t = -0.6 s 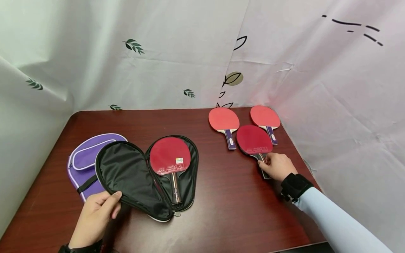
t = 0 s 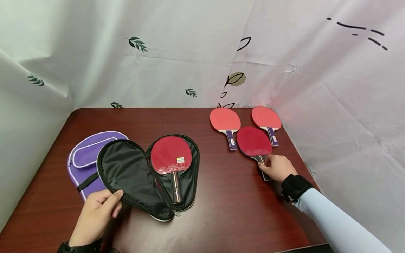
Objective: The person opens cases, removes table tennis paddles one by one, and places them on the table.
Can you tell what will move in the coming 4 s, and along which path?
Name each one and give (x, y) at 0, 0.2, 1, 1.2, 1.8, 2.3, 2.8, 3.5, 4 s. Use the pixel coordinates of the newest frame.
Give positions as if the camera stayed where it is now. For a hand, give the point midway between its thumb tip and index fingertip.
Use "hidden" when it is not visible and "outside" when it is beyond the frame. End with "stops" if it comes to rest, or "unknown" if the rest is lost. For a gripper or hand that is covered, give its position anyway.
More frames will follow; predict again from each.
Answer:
black zippered paddle case: (145, 178) (145, 178) (145, 179) (145, 179) (143, 181) (142, 180) (140, 181) (143, 179) (133, 177)
red paddle with white sticker: (172, 160) (172, 160) (172, 160) (172, 160) (169, 161) (169, 161) (169, 161) (194, 148) (207, 148)
left hand: (116, 203) (116, 203) (119, 202) (121, 202) (122, 205) (124, 206) (122, 206) (112, 202) (99, 202)
right hand: (266, 168) (266, 169) (255, 159) (229, 164) (181, 187) (177, 187) (181, 184) (204, 173) (215, 171)

